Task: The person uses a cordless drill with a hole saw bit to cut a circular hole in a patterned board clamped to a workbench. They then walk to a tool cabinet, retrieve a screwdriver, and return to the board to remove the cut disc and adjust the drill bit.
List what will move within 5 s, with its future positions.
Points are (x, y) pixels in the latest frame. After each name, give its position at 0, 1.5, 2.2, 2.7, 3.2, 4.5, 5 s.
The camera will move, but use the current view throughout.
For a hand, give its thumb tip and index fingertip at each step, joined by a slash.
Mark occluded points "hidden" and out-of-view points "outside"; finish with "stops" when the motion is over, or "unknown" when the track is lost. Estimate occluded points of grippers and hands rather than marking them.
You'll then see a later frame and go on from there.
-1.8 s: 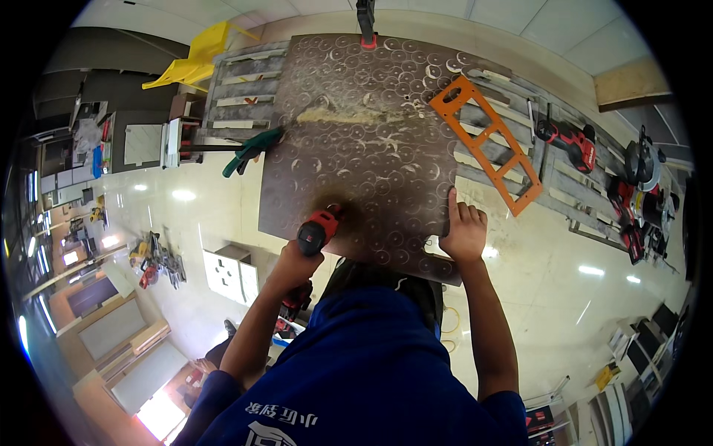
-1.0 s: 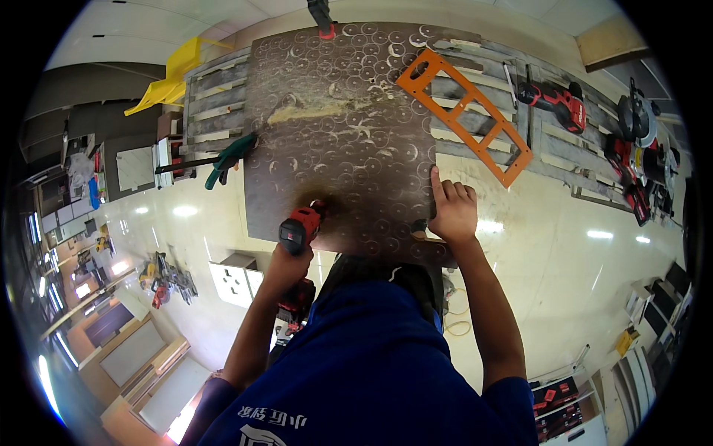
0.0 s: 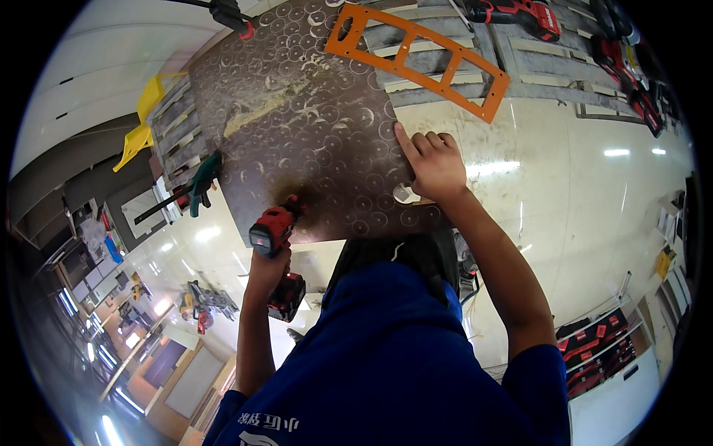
red cordless drill with hole saw: (275, 229) (296, 227) (283, 236) (283, 244) (251, 288) (270, 305) (265, 308)
left hand: (287, 250)/(286, 244) (313, 248)/(314, 249) (303, 255)/(301, 247) (297, 266)/(295, 254) (274, 304)/(269, 286) (281, 318)/(275, 313) (278, 315)/(277, 307)
right hand: (421, 168)/(399, 126) (430, 171)/(408, 123) (413, 189)/(407, 125) (417, 187)/(406, 126) (421, 166)/(404, 120) (427, 222)/(436, 192) (433, 251)/(445, 232)

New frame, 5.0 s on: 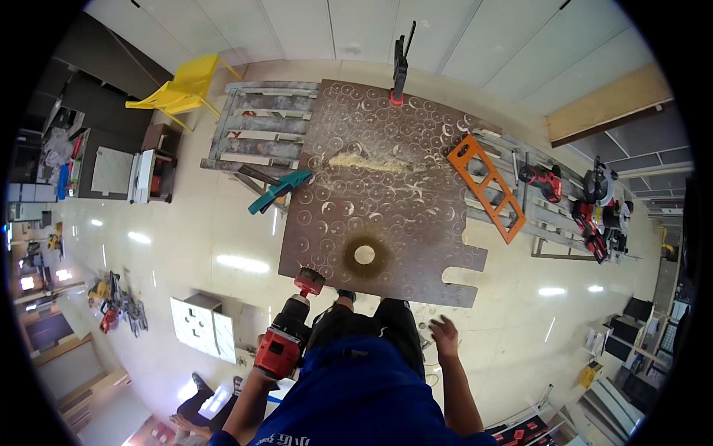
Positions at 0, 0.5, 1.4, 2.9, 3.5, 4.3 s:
red cordless drill with hole saw: (285, 340) (297, 353) (274, 414) (265, 369) (270, 369) (205, 367)
left hand: (301, 351)/(301, 343) (316, 346)/(316, 343) (303, 404)/(302, 401) (295, 366)/(293, 354) (299, 366)/(293, 364) (227, 374)/(220, 359)
right hand: (432, 327)/(440, 316) (418, 300)/(413, 289) (402, 328)/(398, 318) (403, 320)/(399, 309) (403, 322)/(399, 312) (369, 313)/(362, 304)

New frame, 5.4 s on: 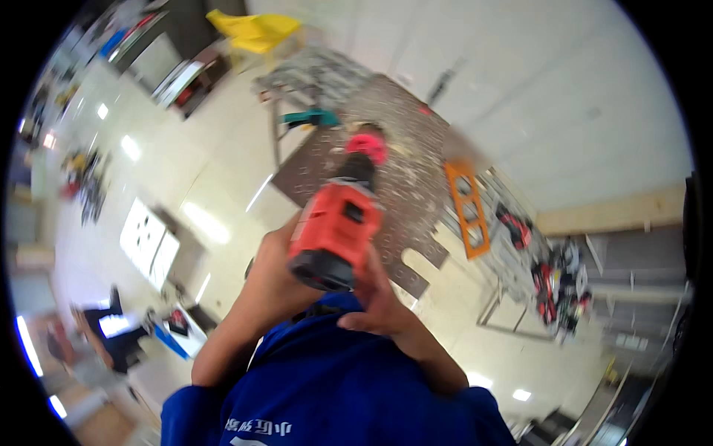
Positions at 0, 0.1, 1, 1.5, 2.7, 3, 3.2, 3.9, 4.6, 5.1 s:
red cordless drill with hole saw: (340, 223) (368, 225) (458, 347) (452, 404) (506, 436) (536, 436) (552, 435) (581, 412) stops
left hand: (356, 263)/(349, 225) (375, 269)/(372, 238) (367, 292)/(383, 281) (456, 343)/(463, 337) (541, 400)/(540, 400) (544, 421)/(544, 421) (547, 431)/(550, 431) (578, 415)/(578, 415) stops
right hand: (344, 317)/(354, 234) (350, 322)/(365, 229) (437, 344)/(448, 339) (440, 399)/(449, 396) (505, 429)/(508, 429) (539, 430)/(537, 439) (555, 429)/(550, 441) (566, 433)/(568, 433) (570, 432)/(571, 431) (554, 439)/(551, 439)

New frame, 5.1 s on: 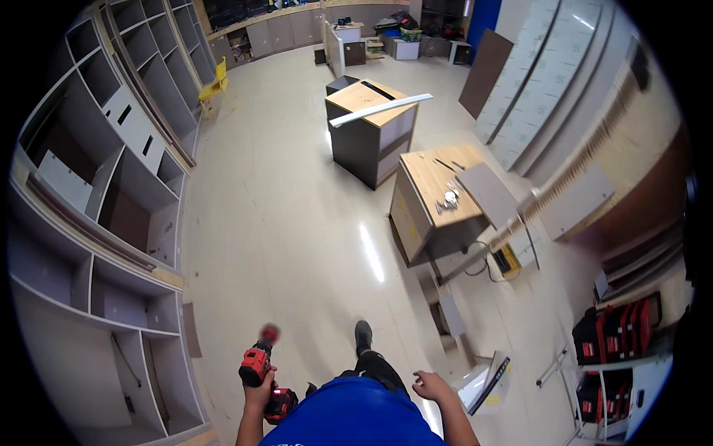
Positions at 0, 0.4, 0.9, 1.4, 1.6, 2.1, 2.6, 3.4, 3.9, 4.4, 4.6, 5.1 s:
red cordless drill with hole saw: (258, 366) (239, 252) (237, 128) (230, 89) (236, 66) (248, 38) (257, 24) (270, 12) (275, 10) (283, 7) stops
left hand: (273, 373)/(269, 368) (249, 258)/(239, 248) (242, 130)/(235, 128) (236, 89)/(234, 89) (239, 67)/(237, 65) (251, 39)/(245, 36) (254, 23)/(259, 25) (267, 12)/(273, 12) (274, 9)/(280, 11) (285, 8)/(283, 7) stops
right hand: (412, 385)/(412, 374) (330, 180)/(327, 173) (328, 181)/(333, 182) (274, 67)/(272, 67) (296, 83)/(296, 84) (313, 89)/(314, 91) (269, 12)/(267, 12) outside/(277, 2) outside (300, 16)/(299, 17) (305, 21)/(305, 22) (311, 11)/(310, 12)

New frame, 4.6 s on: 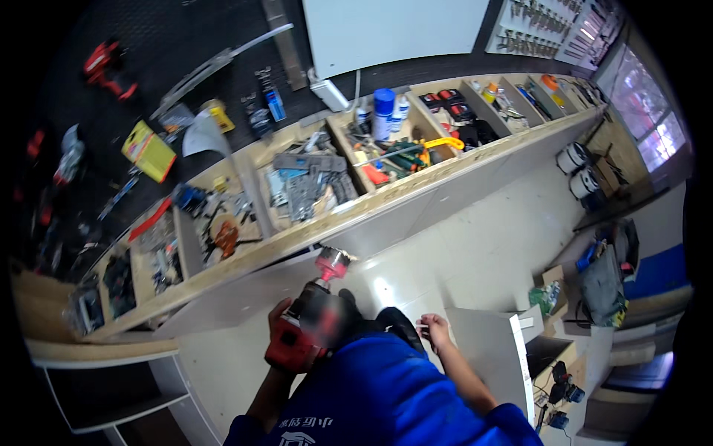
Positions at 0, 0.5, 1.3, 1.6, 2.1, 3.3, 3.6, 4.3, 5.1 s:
red cordless drill with hole saw: (304, 329) (287, 259) (332, 277) (336, 268) (337, 258) (305, 313) (302, 317) (339, 347) (374, 345)
green-handled screwdriver: hidden (409, 149) (405, 148) (412, 132) (456, 88) (330, 287) (304, 279) (330, 329) (361, 337)
left hand: (320, 339)/(288, 302) (303, 261)/(300, 257) (354, 265)/(343, 266) (359, 258)/(339, 257) (356, 249)/(342, 243) (339, 308)/(301, 301) (336, 315)/(285, 314) (361, 338)/(320, 349) (396, 352)/(352, 348)
right hand: (426, 316)/(422, 316) (447, 224)/(444, 225) (415, 150)/(416, 146) (423, 135)/(420, 127) (465, 89)/(468, 77) (365, 303)/(350, 295) (338, 291)/(319, 279) (367, 332)/(344, 337) (437, 374)/(422, 356)

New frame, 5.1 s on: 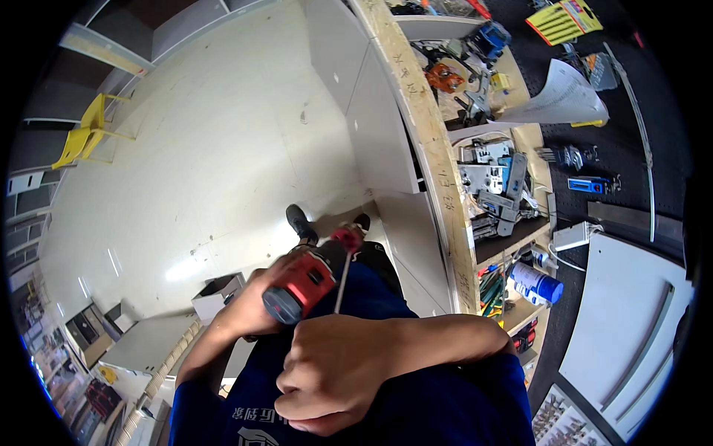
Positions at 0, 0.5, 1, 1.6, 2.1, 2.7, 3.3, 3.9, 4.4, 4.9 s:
red cordless drill with hole saw: (309, 279) (330, 283) (337, 286) (340, 290) (329, 289) (297, 274) (278, 254) (210, 230) (207, 239) (223, 225)
green-handled screwdriver: (339, 303) (365, 297) (372, 299) (367, 325) (354, 332) (343, 325) (357, 326) (469, 313) (482, 309) (480, 296)
left hand: (299, 306)/(303, 249) (322, 317)/(331, 254) (330, 314)/(335, 252) (330, 315)/(346, 253) (324, 313)/(339, 257) (299, 305)/(308, 278) (289, 276)/(302, 250) (229, 272)/(266, 239) (222, 286)/(246, 270) (233, 266)/(254, 202)
right hand: (300, 414)/(321, 392) (357, 409)/(375, 380) (345, 411)/(368, 383) (328, 424)/(350, 405) (299, 425)/(318, 407) (290, 416)/(318, 401) (344, 433)/(349, 412) (529, 366)/(521, 321) (555, 305)/(537, 265) (530, 271)/(515, 257)

